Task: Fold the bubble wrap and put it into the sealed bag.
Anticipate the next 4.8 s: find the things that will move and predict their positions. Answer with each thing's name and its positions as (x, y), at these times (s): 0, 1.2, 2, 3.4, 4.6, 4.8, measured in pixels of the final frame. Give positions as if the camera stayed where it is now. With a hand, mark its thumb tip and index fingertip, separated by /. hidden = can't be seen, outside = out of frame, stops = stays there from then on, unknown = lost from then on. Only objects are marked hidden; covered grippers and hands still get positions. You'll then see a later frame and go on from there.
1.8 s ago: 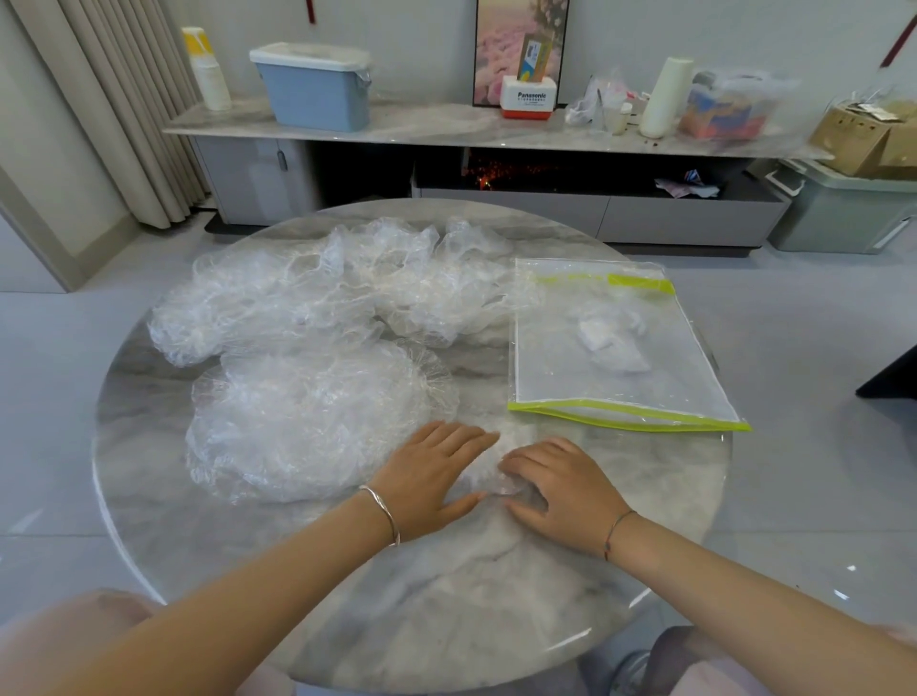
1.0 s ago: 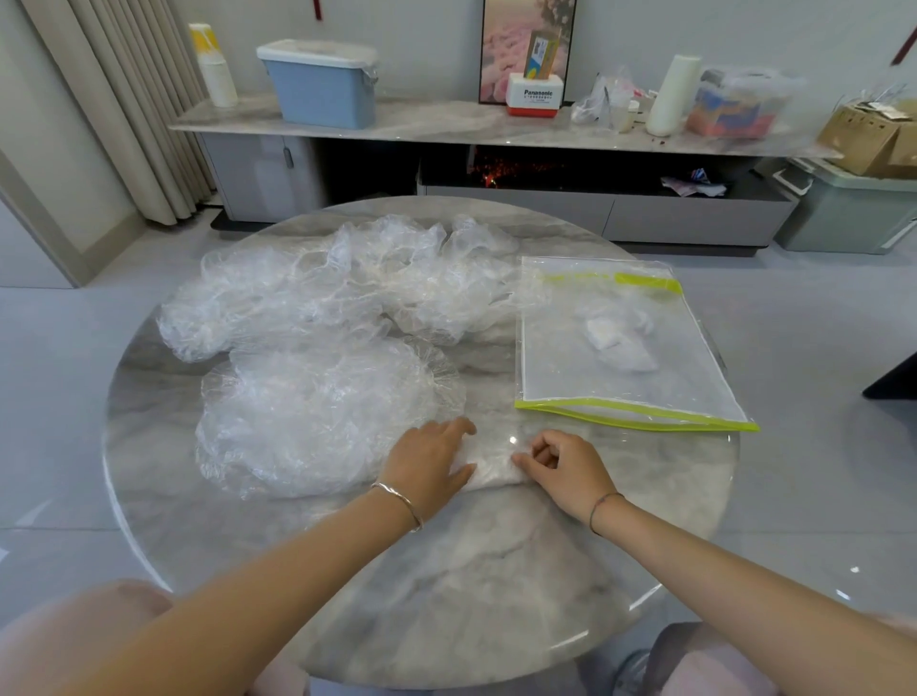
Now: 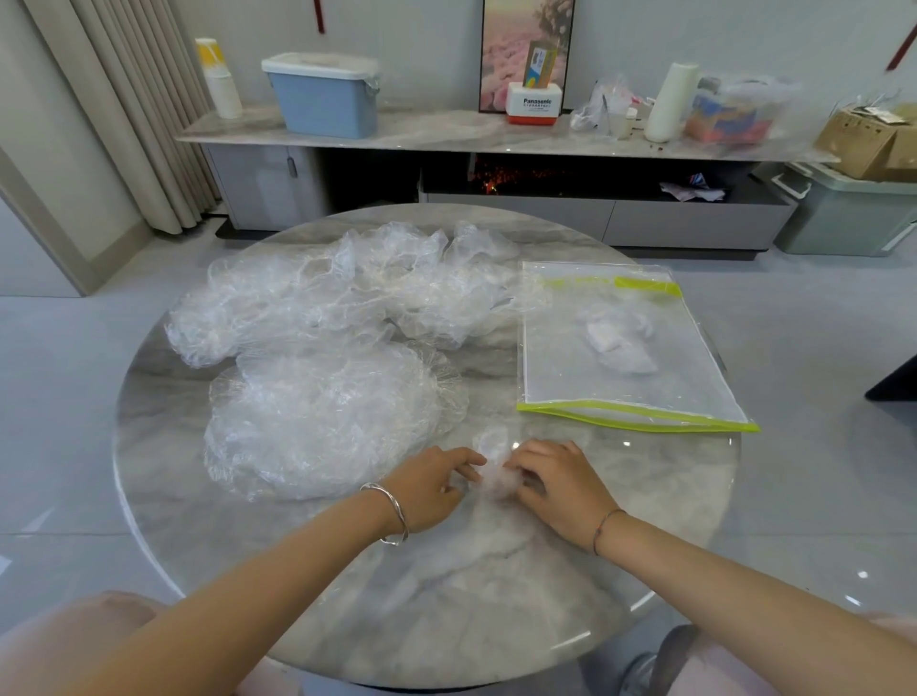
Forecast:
clear zip bag with green seal: (620, 349) (620, 349) (656, 350) (613, 351) stops
clear bubble wrap piece: (494, 465) (628, 385) (635, 366) (599, 348) stops
clear bubble wrap piece: hidden hidden hidden (400, 383) (513, 458) (508, 467)
left hand: (453, 483)/(485, 459) (576, 405)/(566, 376) (605, 316)/(614, 293) (387, 357)/(385, 359) (461, 439)/(459, 461) (462, 433)/(458, 418)
right hand: (506, 478)/(509, 479) (636, 389)/(634, 389) (602, 378)/(601, 359) (462, 405)/(454, 361) (563, 458)/(582, 465) (562, 457)/(567, 431)

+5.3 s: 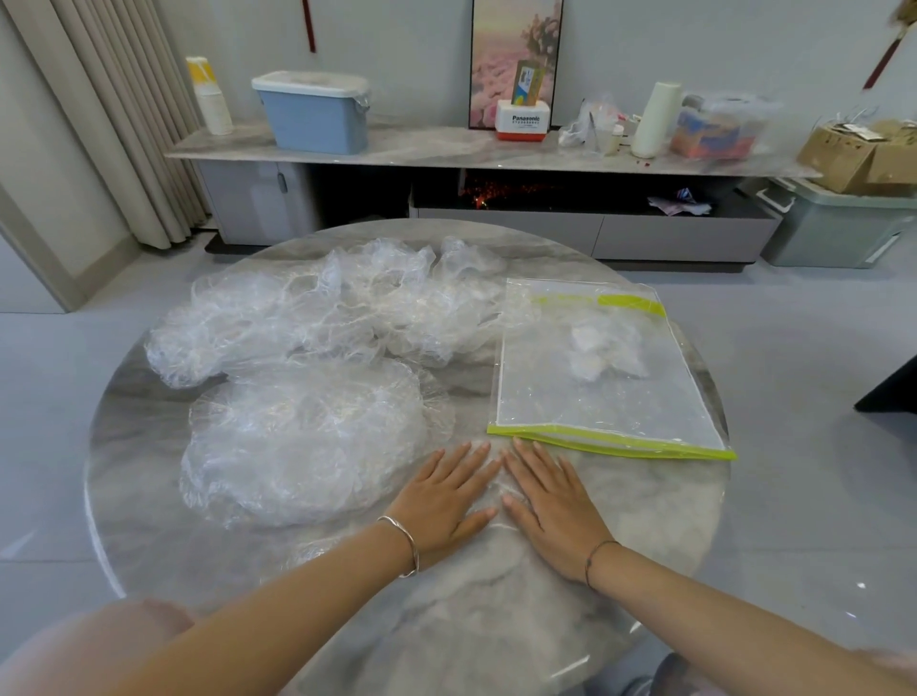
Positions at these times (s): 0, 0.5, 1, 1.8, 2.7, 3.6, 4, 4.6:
clear bubble wrap piece: (496, 491) (497, 494) (496, 495) (481, 521) (489, 491) (473, 496) (482, 500) (480, 517)
left hand: (498, 502)/(496, 454) (495, 517)/(499, 454) (501, 509)/(493, 461) (469, 625)/(486, 496) (472, 494)/(476, 453) (465, 536)/(473, 478) (455, 502)/(439, 505) (474, 557)/(475, 472)
right hand: (515, 499)/(510, 440) (516, 501)/(508, 443) (503, 502)/(503, 444) (503, 590)/(483, 543) (507, 493)/(500, 454) (507, 500)/(491, 488) (507, 478)/(520, 489) (492, 522)/(489, 466)

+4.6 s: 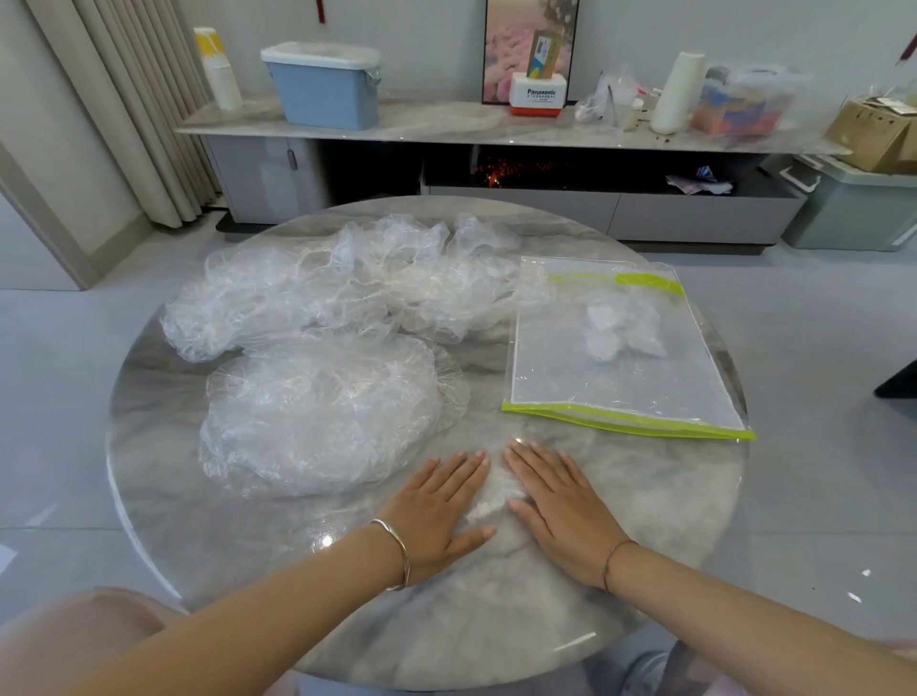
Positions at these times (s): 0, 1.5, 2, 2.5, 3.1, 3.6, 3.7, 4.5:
clear zip bag with green seal: (615, 349) (615, 349) (615, 349) (615, 349) (646, 333) (631, 354) (630, 356) (611, 354)
clear bubble wrap piece: (496, 491) (499, 485) (526, 447) (654, 381) (639, 333) (629, 371) (636, 362) hidden
left hand: (491, 529)/(490, 447) (481, 481)/(469, 471) (517, 416)/(511, 428) (567, 427)/(555, 369) (576, 300)/(578, 302) (578, 304)/(583, 308) (579, 311)/(579, 316) (404, 394)/(376, 337)
right hand: (509, 495)/(504, 442) (510, 477)/(530, 457) (545, 442)/(547, 432) (666, 380)/(673, 380) (660, 346)/(649, 340) (603, 390)/(605, 364) (603, 384)/(611, 357) (527, 443)/(516, 443)

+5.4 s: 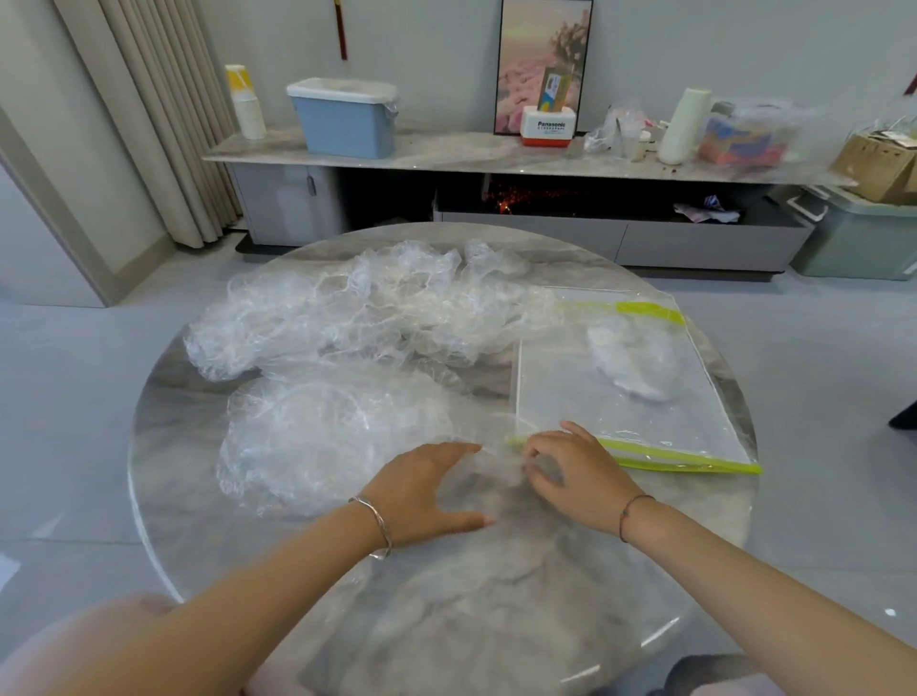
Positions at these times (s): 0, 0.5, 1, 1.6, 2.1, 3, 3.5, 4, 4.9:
clear bubble wrap piece: (494, 456) (522, 504) (507, 491) (516, 502) (500, 502) (504, 498) (504, 498) (507, 509) (501, 497)
left hand: (490, 510)/(483, 447) (474, 508)/(501, 496) (488, 520)/(465, 535) (489, 505)/(520, 504) (487, 514)/(472, 484) (497, 573)/(495, 496) (483, 509)/(468, 490) (505, 536)/(501, 488) (481, 495)/(469, 502)
right hand: (528, 461)/(522, 465) (568, 503)/(568, 493) (556, 492)/(567, 510) (535, 482)/(553, 462) (534, 524)/(513, 463) (516, 510)/(526, 532) (535, 475)/(541, 456) (531, 529)/(512, 468) (528, 508)/(525, 511)

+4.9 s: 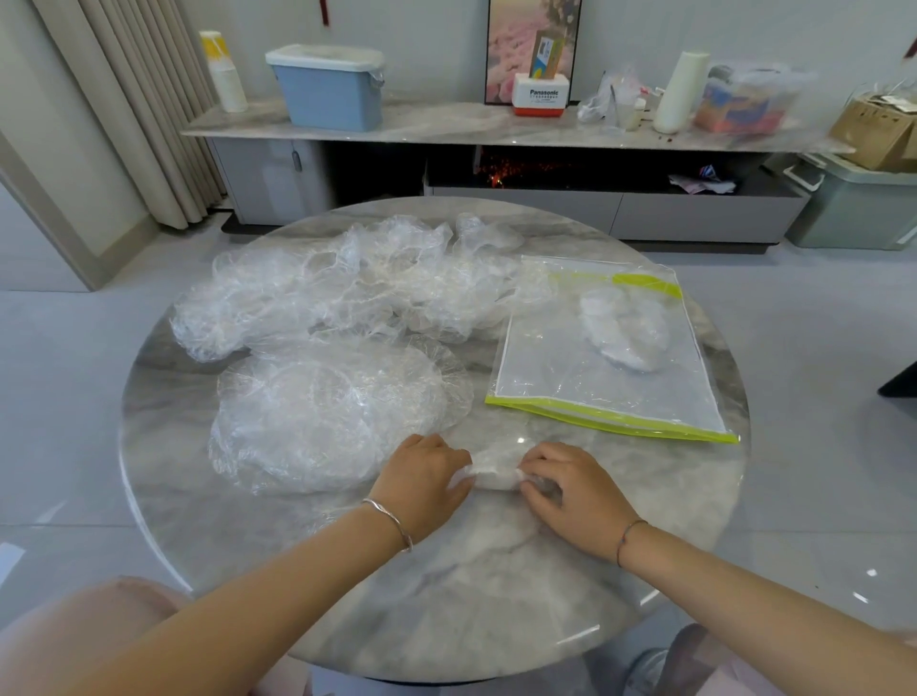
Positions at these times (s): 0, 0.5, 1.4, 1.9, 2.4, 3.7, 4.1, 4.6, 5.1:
clear zip bag with green seal: (606, 350) (606, 350) (606, 350) (606, 350) (606, 350) (634, 327) (629, 341) (625, 335) (598, 339)
clear bubble wrap piece: (496, 469) (500, 478) (491, 484) (495, 474) (541, 429) (630, 364) (613, 392) (631, 362) (621, 358)
left hand: (476, 468)/(464, 475) (471, 490)/(493, 461) (478, 503)/(485, 465) (498, 470)/(475, 442) (537, 402)/(523, 418) (564, 311)/(552, 324) (581, 322)/(566, 336) (600, 323)/(584, 340) (568, 369)/(558, 357)
right hand: (522, 479)/(520, 483) (514, 466)/(531, 458) (506, 483)/(500, 473) (497, 472)/(520, 454) (547, 415)/(535, 413) (627, 370)/(638, 363) (616, 414)/(611, 403) (603, 375)/(618, 352) (577, 426)/(568, 394)

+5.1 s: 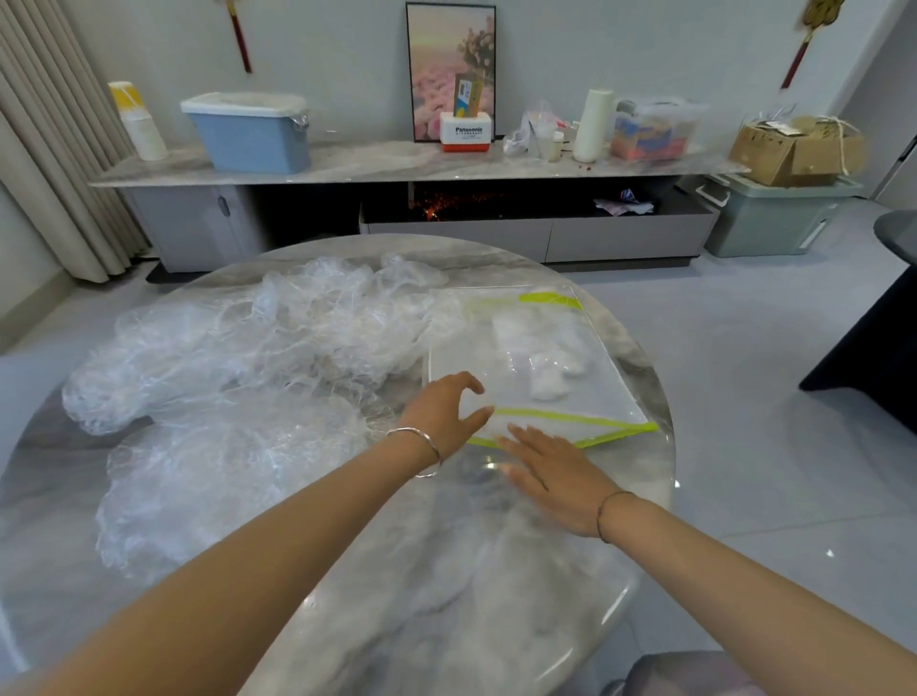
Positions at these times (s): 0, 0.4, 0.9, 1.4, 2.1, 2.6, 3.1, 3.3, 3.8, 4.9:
clear bubble wrap piece: hidden (303, 447) (338, 480) (423, 500) (430, 507) (439, 503) (428, 516) (427, 510) (442, 525) (445, 515)
left hand: (490, 405)/(481, 393) (333, 473)/(325, 422) (376, 462)/(396, 457) (416, 590)/(412, 473) (404, 539)/(379, 554) (416, 526)/(427, 485) (415, 563)/(418, 479) (412, 533)/(414, 482) (413, 585)/(424, 533) (434, 534)/(419, 496)
right hand: (504, 464)/(495, 430) (425, 506)/(419, 489) (396, 464)/(379, 381) (478, 504)/(487, 498) (484, 498)/(484, 508) (473, 485)/(465, 463) (461, 530)/(449, 469) (446, 524)/(443, 466) (473, 527)/(457, 524) (466, 535)/(455, 494)

